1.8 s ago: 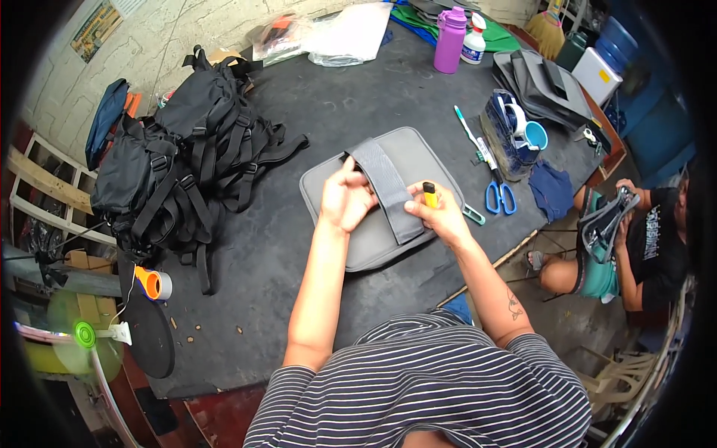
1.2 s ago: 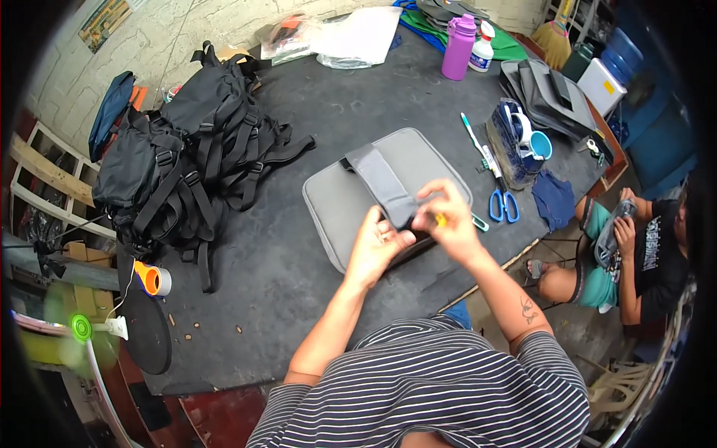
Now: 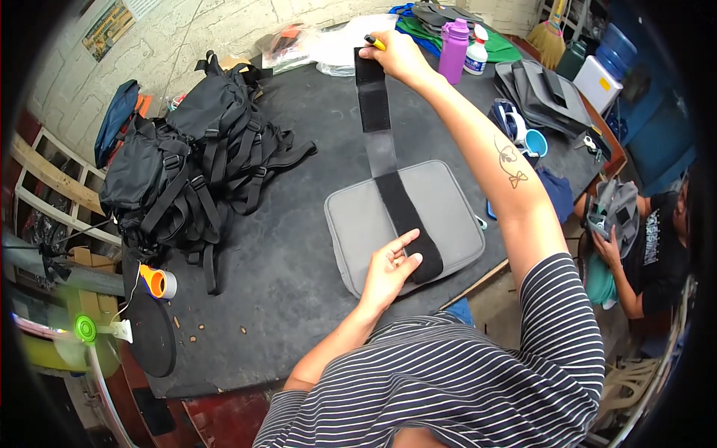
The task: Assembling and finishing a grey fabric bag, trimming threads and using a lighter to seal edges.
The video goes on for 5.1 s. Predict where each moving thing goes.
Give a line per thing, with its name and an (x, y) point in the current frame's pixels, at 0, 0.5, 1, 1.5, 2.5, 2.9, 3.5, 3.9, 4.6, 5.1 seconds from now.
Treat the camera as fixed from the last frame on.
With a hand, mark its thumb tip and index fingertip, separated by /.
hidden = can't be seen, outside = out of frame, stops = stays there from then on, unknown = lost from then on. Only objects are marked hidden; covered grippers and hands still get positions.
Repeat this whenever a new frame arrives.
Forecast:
grey fabric bag with velcro strap and logo patch: (403, 227) (403, 226) (403, 230) (405, 222) (401, 216) (402, 216) (401, 214) (397, 213) (403, 210) (399, 217)
yellow lighter: (376, 43) (375, 44) (407, 140) (444, 266) (433, 265) (454, 251) (481, 204) (457, 221) (444, 94) (443, 169)
left hand: (420, 259)/(417, 231) (416, 254)/(412, 223) (406, 241)/(399, 209) (399, 210)/(400, 190) (393, 201)/(393, 183) (392, 205)/(390, 188) (405, 248)/(383, 211) (409, 244)/(414, 236) (408, 250)/(419, 225) (413, 236)/(409, 198)
right hand: (358, 52)/(367, 45) (357, 56)/(363, 37) (396, 142)/(390, 128) (440, 260)/(424, 247) (423, 261)/(422, 245) (435, 252)/(441, 234) (455, 197)/(453, 201) (434, 225)/(435, 207) (420, 91)/(422, 73) (420, 170)/(416, 159)

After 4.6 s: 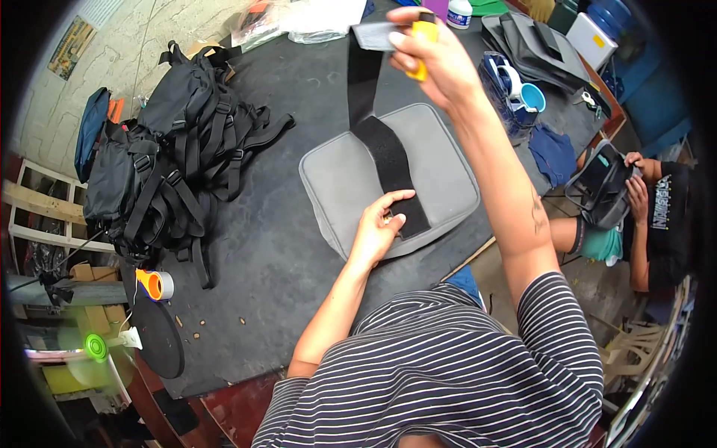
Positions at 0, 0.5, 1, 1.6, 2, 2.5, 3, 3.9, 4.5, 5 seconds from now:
grey fabric bag with velcro strap and logo patch: (389, 179) (386, 187) (388, 178) (387, 178) (387, 178) (387, 177) (386, 179) (385, 185) (383, 186) (381, 194)
yellow lighter: (422, 45) (430, 130) (437, 189) (435, 194) (429, 196) (431, 190) (433, 197) (423, 214) (414, 216) (402, 135)
left hand: (401, 221)/(410, 193) (405, 206)/(396, 164) (392, 193)/(384, 162) (389, 193)/(378, 157) (388, 193)/(378, 157) (389, 191)/(383, 156) (372, 153)/(373, 144) (354, 155)/(361, 149) (372, 174)/(369, 154) (371, 174)/(372, 161)
right hand: (394, 44)/(394, 24) (404, 134)/(398, 121) (413, 200)/(417, 187) (415, 204)/(421, 195) (415, 202)/(423, 191) (415, 202)/(421, 184) (417, 209)/(411, 175) (417, 218)/(399, 192) (416, 220)/(394, 188) (378, 135)/(388, 139)

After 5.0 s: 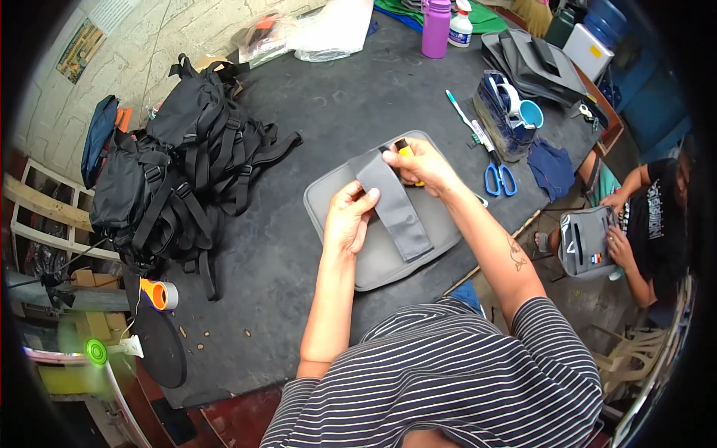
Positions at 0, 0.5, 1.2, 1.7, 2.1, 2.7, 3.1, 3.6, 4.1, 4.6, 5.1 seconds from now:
grey fabric bag with velcro strap and logo patch: (387, 211) (391, 213) (388, 216) (388, 217) (385, 213) (385, 213) (393, 227) (398, 232) (356, 179) (355, 177) (361, 182)
yellow lighter: (407, 155) (409, 163) (411, 175) (405, 181) (411, 184) (410, 181) (415, 193) (422, 207) (429, 193) (418, 215) (427, 221)
left hand: (377, 192)/(379, 179) (364, 188)/(380, 183) (361, 186)/(365, 176) (365, 194)/(370, 180) (371, 194)/(371, 178) (366, 176)/(375, 161) (358, 180)/(399, 182) (353, 168)/(401, 172) (352, 155)/(376, 146) (338, 171)/(321, 154) (357, 138)/(316, 104)
right hand: (385, 155)/(393, 159) (380, 191)/(383, 191) (390, 187)/(395, 187) (383, 192)/(391, 191) (386, 195)/(395, 192) (386, 195)/(380, 171) (395, 211)/(388, 178) (405, 224)/(399, 182) (400, 210)/(405, 166) (394, 219)/(404, 216) (401, 231)/(413, 222)

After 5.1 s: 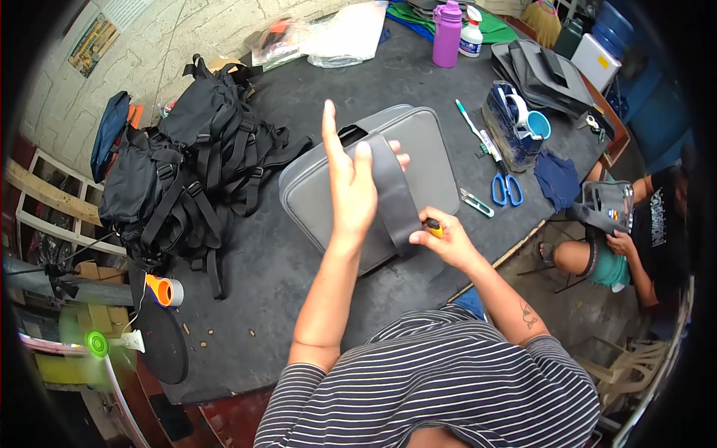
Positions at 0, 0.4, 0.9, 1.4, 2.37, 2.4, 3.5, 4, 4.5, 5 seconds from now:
grey fabric bag with velcro strap and logo patch: (371, 188) (375, 144) (380, 142) (381, 147) (380, 148) (380, 148) (302, 224) (247, 311) (218, 329) (200, 337)
yellow lighter: (434, 228) (422, 194) (419, 186) (421, 200) (423, 198) (426, 198) (411, 173) (400, 203) (435, 203) (464, 207)
left hand: (369, 145)/(329, 110) (388, 121)/(358, 68) (387, 144)/(353, 90) (390, 138)/(353, 90) (401, 166)/(392, 157) (398, 167)/(388, 157) (262, 223)/(230, 184) (226, 343)/(193, 310) (249, 338)/(198, 307) (231, 344)/(198, 317)
right hand: (409, 238)/(420, 229) (404, 203)/(411, 193) (396, 197)/(402, 191) (399, 208)/(409, 202) (399, 208)/(405, 201) (404, 205)/(409, 197) (386, 185)/(396, 145) (384, 204)/(380, 191) (427, 204)/(433, 181) (459, 212)/(461, 194)

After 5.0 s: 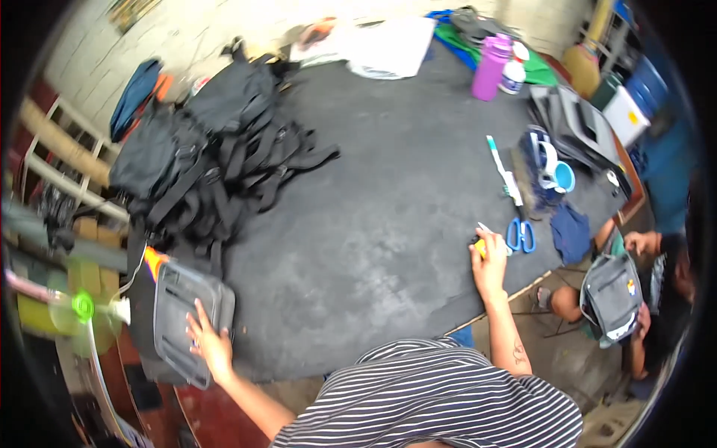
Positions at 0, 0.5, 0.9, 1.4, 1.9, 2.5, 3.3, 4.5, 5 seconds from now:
grey fabric bag with dark pocket: (583, 129) (583, 129) (583, 125) (600, 96) (425, 223) (408, 261) (361, 221) stops
green thread snips: (495, 239) (495, 239) (495, 239) (495, 239) (495, 239) (495, 239) (495, 239) (479, 221) (420, 261)
left hand: (222, 332)/(195, 300) (401, 272)/(389, 240) (410, 274)/(402, 244) (413, 275)/(405, 244) (357, 291)/(339, 266) (326, 244)/(328, 240) (395, 264)/(405, 253) (391, 255)/(393, 254) (393, 254)/(393, 253)
right hand: (474, 248)/(480, 231) (522, 173)/(529, 163) (567, 127)/(576, 120) (619, 107)/(620, 110) (509, 147)/(493, 142) (496, 245)/(500, 238) (508, 243)/(512, 236) (489, 231)/(489, 222) (419, 266)/(427, 257)

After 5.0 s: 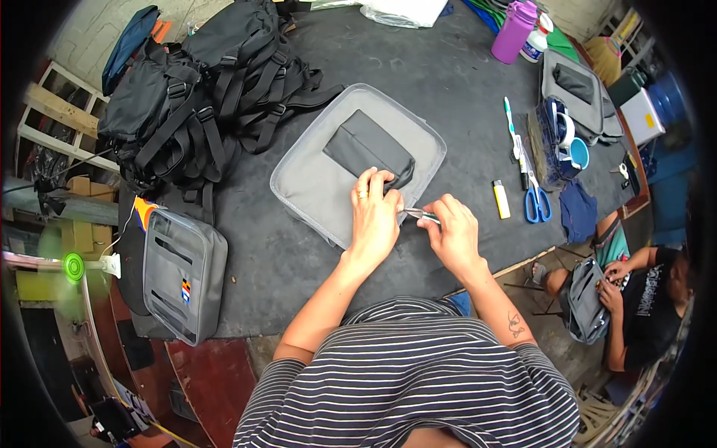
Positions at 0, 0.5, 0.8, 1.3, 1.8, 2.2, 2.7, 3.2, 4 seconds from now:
green thread snips: (422, 215) (423, 221) (419, 220) (450, 156) (452, 187) (437, 190) (431, 202) (430, 206) (430, 207)
left hand: (394, 204)/(395, 203) (394, 214)/(395, 214) (395, 214)/(395, 210) (426, 184)/(424, 181) (415, 188)/(412, 190) (414, 188)/(412, 189) (402, 189)/(402, 189) (401, 202)/(401, 197) (392, 208)/(394, 204)
right hand: (422, 220)/(431, 211) (422, 227)/(432, 217) (419, 227)/(428, 221) (436, 164)/(446, 160) (442, 187)/(449, 178) (438, 196)/(445, 188) (428, 207)/(435, 199) (428, 212)/(435, 202) (423, 213)/(432, 202)

